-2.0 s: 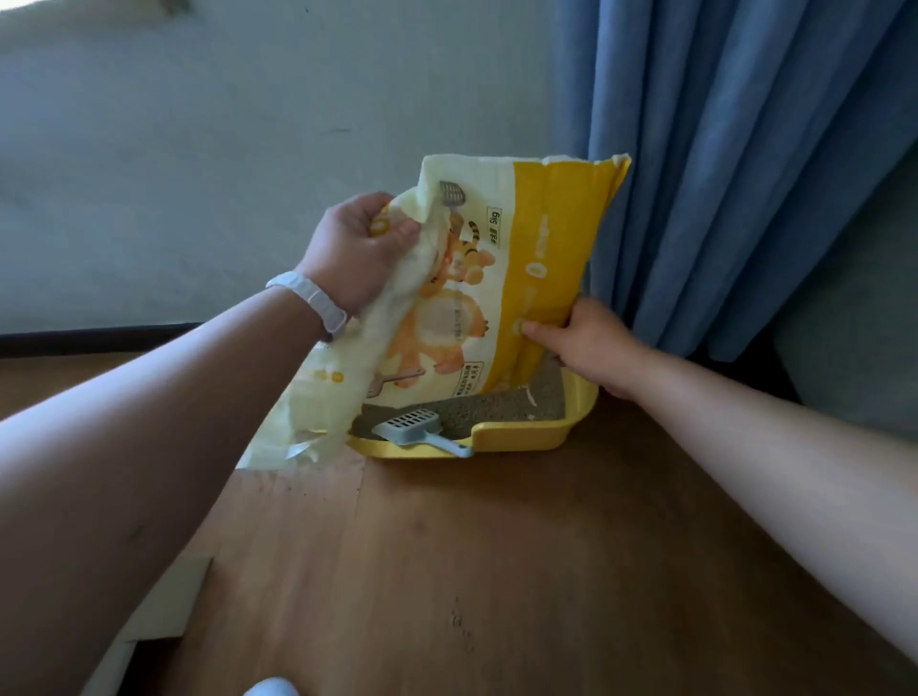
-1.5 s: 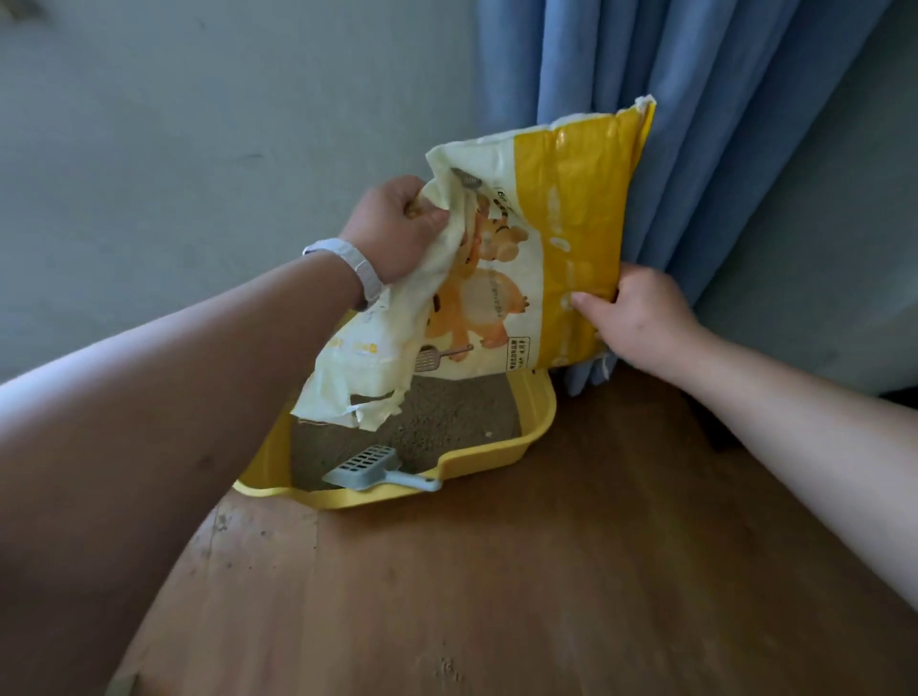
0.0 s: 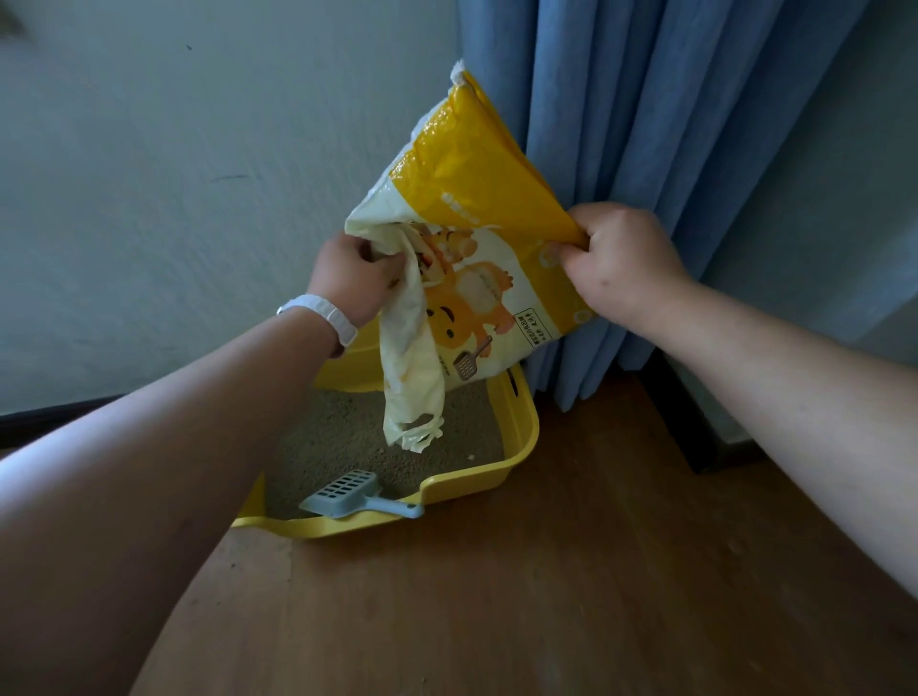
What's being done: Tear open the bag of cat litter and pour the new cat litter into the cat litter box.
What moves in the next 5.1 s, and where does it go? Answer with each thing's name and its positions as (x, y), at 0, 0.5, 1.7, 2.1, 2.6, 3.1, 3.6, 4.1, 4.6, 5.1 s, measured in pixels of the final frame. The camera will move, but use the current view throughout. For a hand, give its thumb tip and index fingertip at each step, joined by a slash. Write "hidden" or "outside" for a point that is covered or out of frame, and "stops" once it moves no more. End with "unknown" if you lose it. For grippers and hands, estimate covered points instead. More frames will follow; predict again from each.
yellow and white cat litter bag: (459, 265) (447, 255) (454, 250) (482, 236) (529, 210) (524, 192) (508, 170) (484, 130) (468, 118) (459, 110)
left hand: (397, 252)/(399, 249) (385, 251)/(389, 251) (392, 249)/(392, 243) (417, 231)/(412, 232) (461, 212)/(457, 205) (453, 199)/(449, 188) (434, 174)/(435, 164) (405, 136)/(396, 122) (397, 131)/(378, 118) (396, 132)/(373, 118)
right hand: (551, 238)/(565, 256) (540, 209)/(558, 232) (539, 182)/(563, 208) (574, 164)/(595, 189) (630, 118)/(645, 141) (622, 73)/(637, 95) (607, 33)/(625, 57) outside/(616, 24) outside outside

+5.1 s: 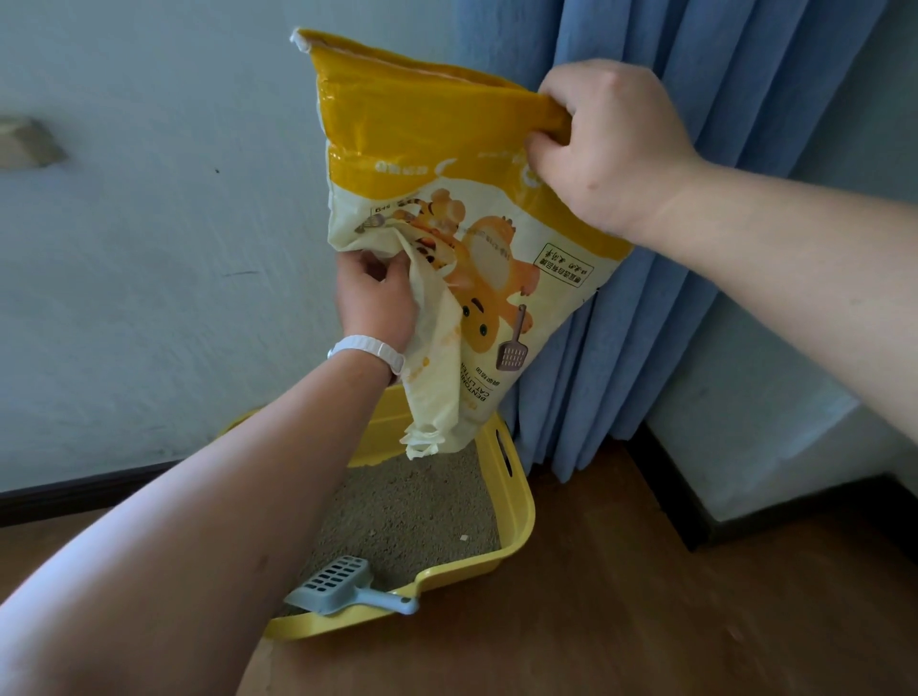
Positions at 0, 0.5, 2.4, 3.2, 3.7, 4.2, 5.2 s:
yellow and white cat litter bag: (462, 234) (488, 239) hidden (477, 320) (556, 389) (610, 438) (612, 457)
left hand: (403, 244)/(382, 232) (428, 250)/(410, 239) unknown
right hand: (527, 122)/(551, 139) (561, 120)/(579, 136) unknown

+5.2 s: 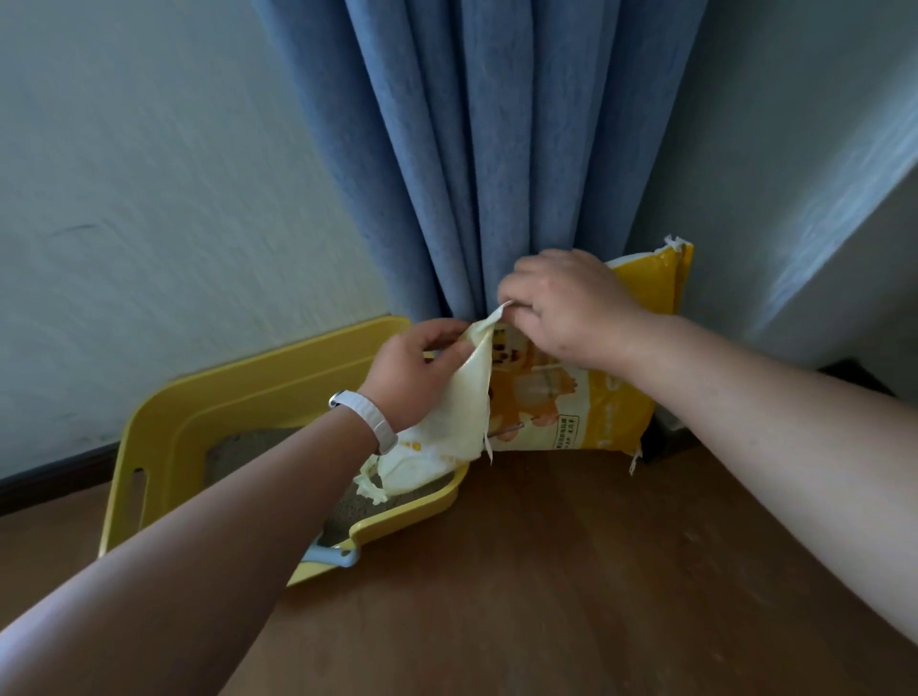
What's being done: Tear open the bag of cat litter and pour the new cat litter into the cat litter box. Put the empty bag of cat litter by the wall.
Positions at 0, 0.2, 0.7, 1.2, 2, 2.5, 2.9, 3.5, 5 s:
yellow and white cat litter bag: (531, 385) (530, 382) (534, 379) (536, 396) (520, 371) (534, 337) (594, 325) (577, 281) outside
left hand: (466, 339)/(471, 326) (466, 397)/(440, 344) (387, 407)/(386, 372) (382, 331)/(396, 329) (366, 283)/(375, 302) (455, 222)/(437, 239) (438, 266)/(428, 284) (350, 94)/(353, 114) outside
right hand: (500, 304)/(506, 313) (519, 293)/(530, 306) (543, 290)/(560, 306) (443, 318)/(439, 319) (575, 217)/(583, 257) (621, 171)/(621, 213) (729, 163)/(716, 208) outside/(806, 52) outside

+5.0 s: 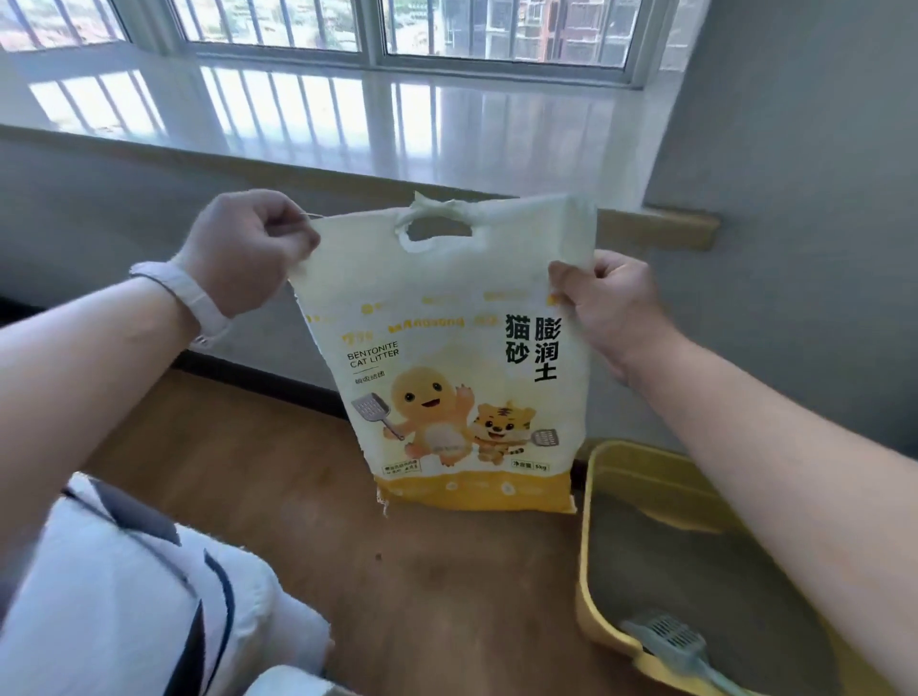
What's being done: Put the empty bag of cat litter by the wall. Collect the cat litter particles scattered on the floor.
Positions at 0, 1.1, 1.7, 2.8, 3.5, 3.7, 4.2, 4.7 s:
yellow and white cat litter bag: (456, 359) (387, 368) (367, 375) (367, 375) hidden hidden hidden hidden
left hand: (315, 229)/(319, 236) (306, 308)/(297, 258) (484, 408)/(478, 350) outside outside outside outside outside
right hand: (550, 266)/(551, 291) (448, 335)/(452, 327) (572, 417)/(566, 376) outside outside outside outside outside

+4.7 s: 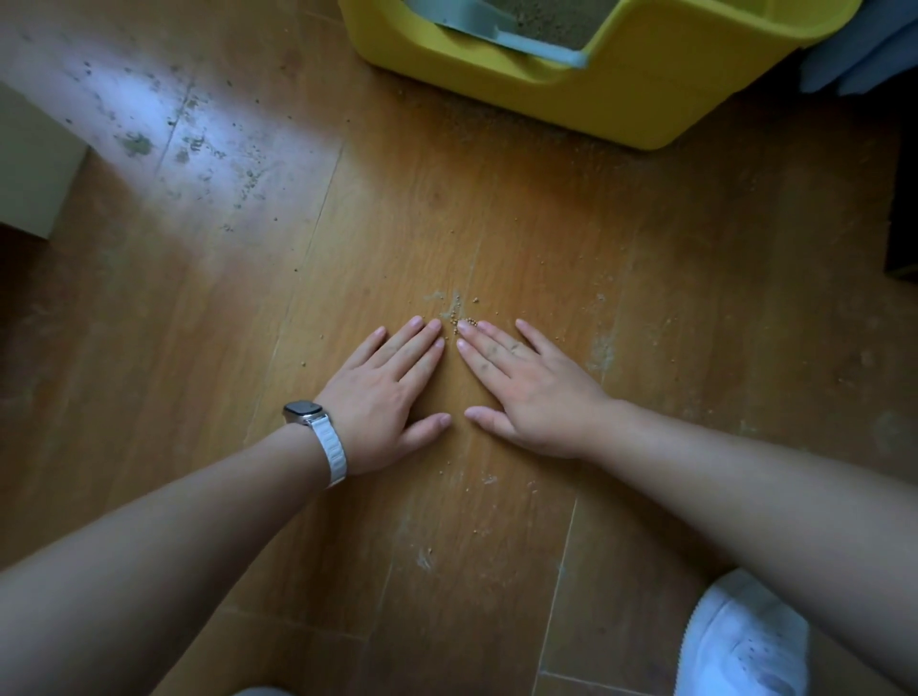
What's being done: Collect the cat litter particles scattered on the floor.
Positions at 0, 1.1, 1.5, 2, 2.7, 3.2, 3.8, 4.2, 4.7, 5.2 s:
small clump of cat litter granules: (459, 314) (471, 311) (471, 311) (473, 305) (468, 305) (466, 303) (465, 300) (461, 298) (466, 296) (472, 294)
left hand: (450, 413)/(439, 336) (461, 371)/(432, 286) (468, 393)/(450, 309) (484, 397)/(468, 315) (459, 393)/(446, 315) (376, 265)/(404, 263) (373, 267)/(417, 264) (368, 265)/(415, 263) (372, 278)/(435, 282) (346, 299)/(417, 289)
right hand: (468, 407)/(465, 337) (501, 366)/(524, 297) (477, 377)/(486, 309) (479, 387)/(480, 325) (478, 355)/(474, 296) (461, 324)/(474, 279) (466, 305)/(466, 301) (472, 296)/(472, 300) (440, 331)/(441, 334) (489, 289)/(493, 273)

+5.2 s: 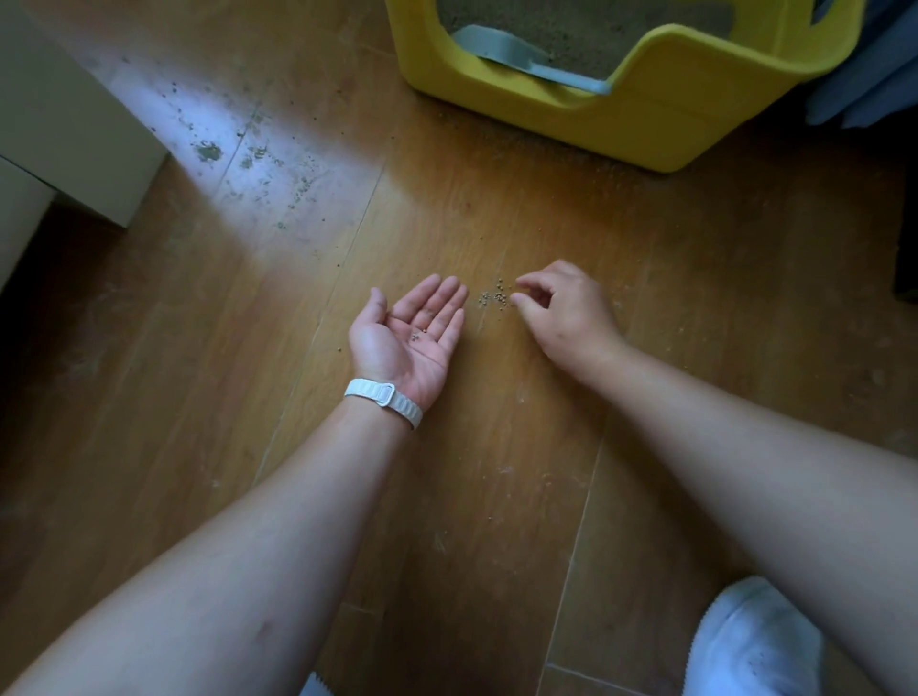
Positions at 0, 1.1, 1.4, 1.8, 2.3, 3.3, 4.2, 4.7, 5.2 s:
left hand: (383, 290)/(448, 285) (388, 281)/(466, 282) (385, 291)/(460, 296) (389, 303)/(460, 309) (403, 310)/(473, 314) (394, 287)/(468, 289) (391, 297)/(465, 301) (402, 288)/(474, 294) (406, 300)/(478, 305)
right hand: (513, 289)/(516, 275) (503, 286)/(501, 287) (476, 331)/(477, 333) (491, 306)/(488, 297) (499, 304)/(505, 279) (506, 313)/(510, 315) (508, 305)/(517, 279) (517, 295)/(517, 298) (512, 301)/(515, 305)

